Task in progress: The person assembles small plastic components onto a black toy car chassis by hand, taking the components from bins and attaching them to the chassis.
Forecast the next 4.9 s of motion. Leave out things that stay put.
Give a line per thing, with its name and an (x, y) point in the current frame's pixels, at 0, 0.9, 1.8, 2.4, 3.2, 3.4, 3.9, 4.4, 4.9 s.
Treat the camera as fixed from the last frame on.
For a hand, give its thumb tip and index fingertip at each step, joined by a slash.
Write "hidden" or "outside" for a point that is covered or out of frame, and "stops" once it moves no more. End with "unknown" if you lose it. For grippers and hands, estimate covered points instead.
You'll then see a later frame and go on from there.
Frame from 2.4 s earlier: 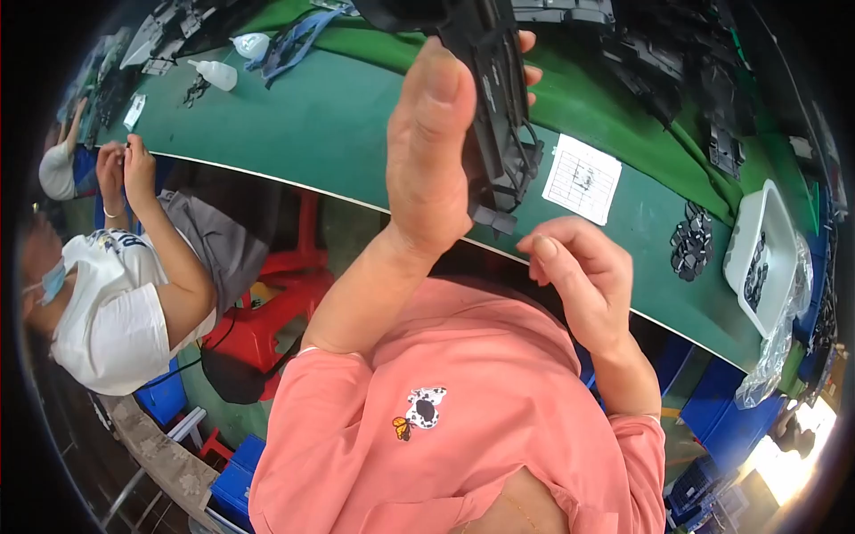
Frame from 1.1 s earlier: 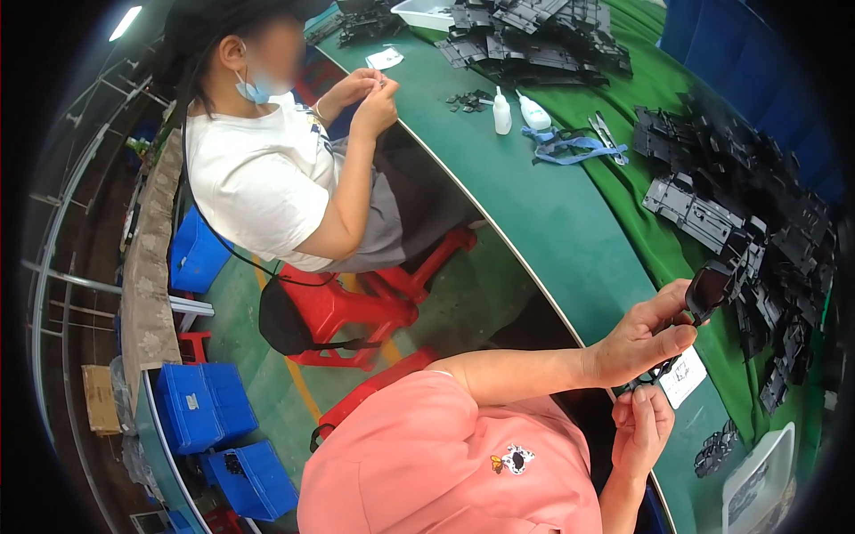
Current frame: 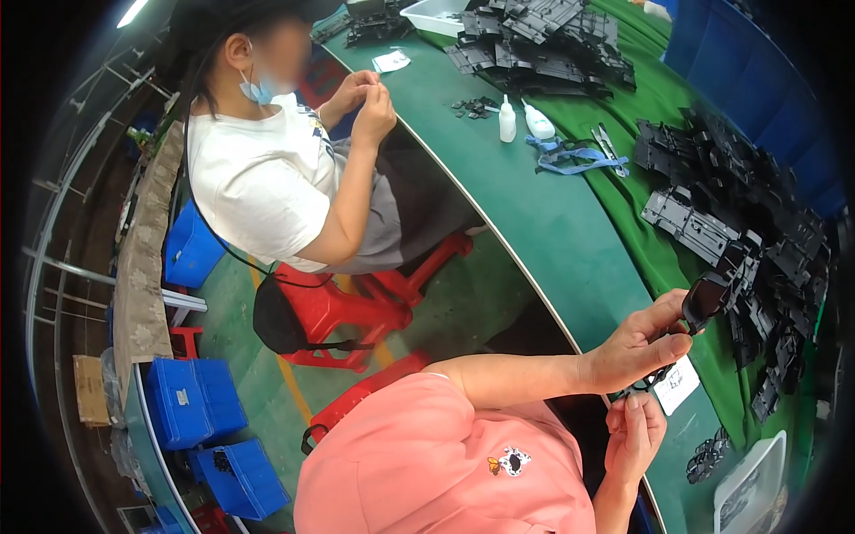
black toy car chassis: (679, 334) (680, 327) (657, 277) (674, 311) (639, 281) (644, 283) (621, 81) outside outside
left hand: (683, 348)/(705, 316) (683, 339)/(703, 322) (629, 255)/(692, 253) (675, 322)/(703, 283) (610, 277)/(706, 314) (621, 275)/(699, 322) (633, 76)/(634, 62) outside (568, 4)/outside
right hand: (636, 397)/(623, 408) (637, 392)/(624, 403) (616, 400)/(603, 404) (623, 393)/(605, 402) (635, 399)/(614, 411) (635, 401)/(613, 412) (666, 457)/(660, 459) (660, 439)/(661, 443) unknown

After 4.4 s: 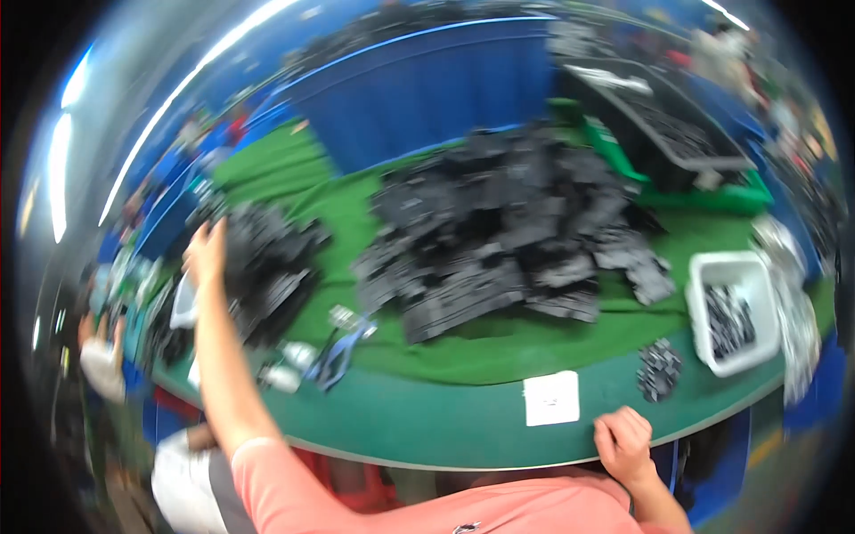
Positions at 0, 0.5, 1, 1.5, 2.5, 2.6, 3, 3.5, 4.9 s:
black toy car chassis: (214, 220) (240, 215) (242, 217) (269, 229) (292, 259) (294, 261) (306, 275) stops
left hand: (221, 222)/(203, 225) (245, 221)/(228, 217) (255, 216)/(229, 211) (294, 252)/(278, 222) (318, 236)/(318, 223) (345, 248)/(357, 229) (726, 517)/(755, 492) (727, 520)/(736, 496) (417, 230)/(420, 206)

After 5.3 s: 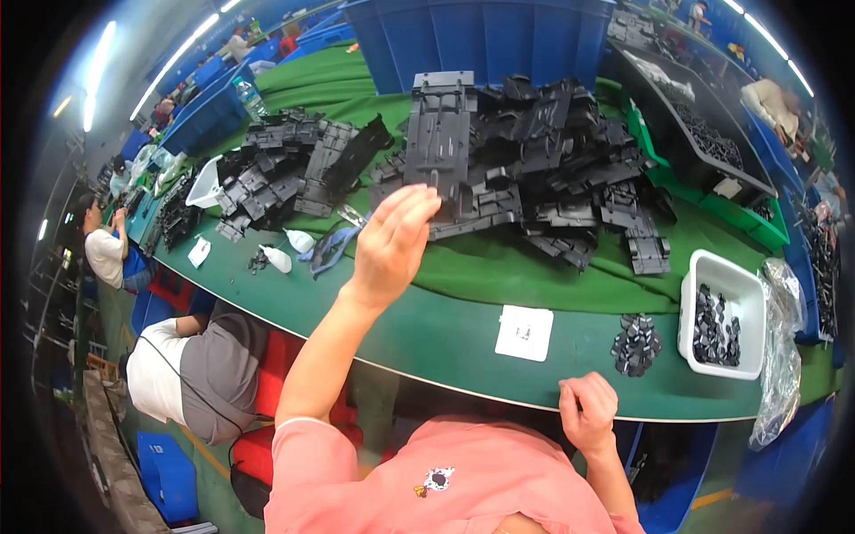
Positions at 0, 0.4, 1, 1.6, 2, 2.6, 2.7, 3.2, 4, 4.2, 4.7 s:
black toy car chassis: (440, 144) (500, 265) (541, 357) (439, 302) (413, 290) (416, 284) (419, 285) (423, 281) (422, 283) (424, 280) (430, 281)
small black plastic tab: hidden hidden hidden hidden hidden hidden hidden (645, 344) (601, 341) (589, 323) (551, 326)
left hand: (421, 222)/(435, 200) (457, 353)/(469, 349) (427, 405)/(437, 403) (380, 333)/(446, 263) (345, 298)/(422, 259) (359, 284)/(419, 251) (360, 284)/(421, 252) (368, 281)/(430, 254) (375, 284)/(434, 262) (377, 278)/(438, 256) (378, 273)/(448, 253)
right hand: (569, 385)/(568, 389) (555, 358)/(550, 358) (592, 312)/(576, 312) (503, 362)/(485, 330) (526, 394)/(519, 382) (653, 360)/(659, 339) (651, 358)/(656, 338) (647, 352)/(649, 342) (614, 338)/(610, 331) (601, 322)/(596, 319) (564, 324)/(563, 318)

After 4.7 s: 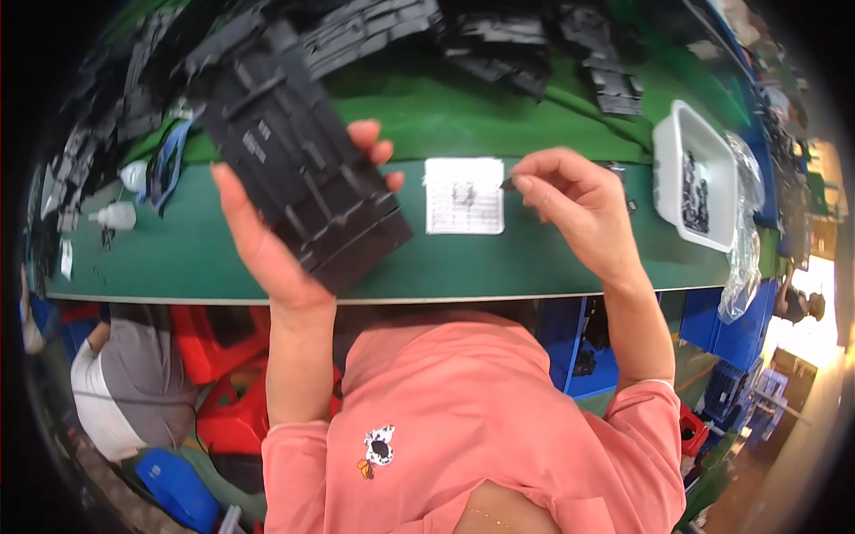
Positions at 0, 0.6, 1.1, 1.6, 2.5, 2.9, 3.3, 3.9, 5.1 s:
black toy car chassis: (297, 154) (307, 166) (307, 166) (306, 167) (301, 161) (310, 177) (326, 190) (338, 189) (280, 260)
small black plastic tab: (508, 184) (468, 193) (479, 184) (466, 188) (479, 184) (459, 237) (444, 252) (442, 252) (442, 273)
right hand: (528, 180)/(522, 171) (484, 194)/(488, 185) (500, 190)/(499, 180) (489, 192)/(487, 181) (502, 191)/(504, 178) (499, 260)/(488, 239) (483, 277)/(462, 259) (482, 275)/(473, 266) (452, 285)/(454, 314)

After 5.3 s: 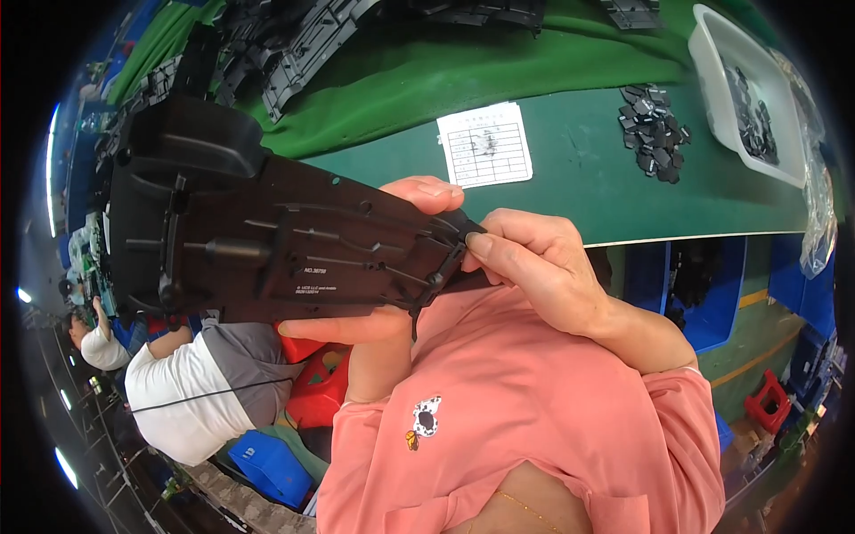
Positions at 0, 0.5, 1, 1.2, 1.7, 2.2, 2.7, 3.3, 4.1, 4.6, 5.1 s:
black toy car chassis: (291, 240) (281, 222) (302, 213) (312, 215) (297, 185) (312, 179) (316, 179) (317, 175) (321, 167) stops
small black plastic tab: (469, 228) (458, 228) (475, 221) (480, 221) (414, 207) (428, 212) (434, 214) (434, 214) (429, 198) stops
small black plastic tab: hidden hidden hidden hidden hidden (662, 162) (665, 162) (678, 144) (511, 139) (494, 147) (492, 140)
left hand: (263, 342)/(398, 196) (257, 328)/(332, 168) (274, 324)/(375, 163) (282, 326)/(393, 172) (236, 244)/(284, 139) (252, 232)/(308, 139) (257, 229)/(317, 137) (259, 223)/(323, 135) (266, 213)/(347, 126) (267, 214)/(350, 126) unknown
right hand: (482, 242)/(479, 273) (477, 244)/(478, 271) (490, 232)/(488, 263) (492, 237)/(489, 262) (673, 181)/(674, 172) (663, 175)/(663, 152) (667, 175)/(667, 151) (685, 151)/(680, 140) (535, 141)/(528, 127) (519, 145)/(509, 136) (515, 145)/(507, 126)

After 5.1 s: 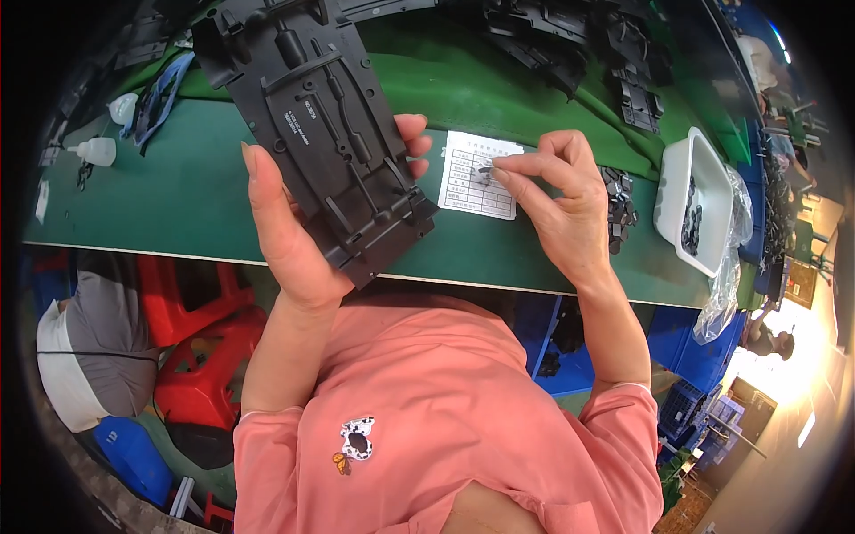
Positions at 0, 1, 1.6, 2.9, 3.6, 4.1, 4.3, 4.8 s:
black toy car chassis: (328, 130) (331, 129) (359, 139) (407, 163) (417, 135) (254, 118) (292, 104) (312, 125)
small black plastic tab: (429, 207) (430, 203) (443, 209) (452, 227) (441, 199) (432, 179) (428, 170) (458, 195)
small black plastic tab: (485, 170) (482, 171) (525, 197) (404, 277) (425, 284) (347, 275) (377, 257) (391, 269)
right hand: (505, 182)/(507, 163) (510, 184)/(506, 171) (531, 214)/(538, 203) (450, 311)/(436, 283) (449, 283)/(442, 285) (452, 285)/(451, 275) (432, 268)/(418, 277) (420, 272)/(412, 290)

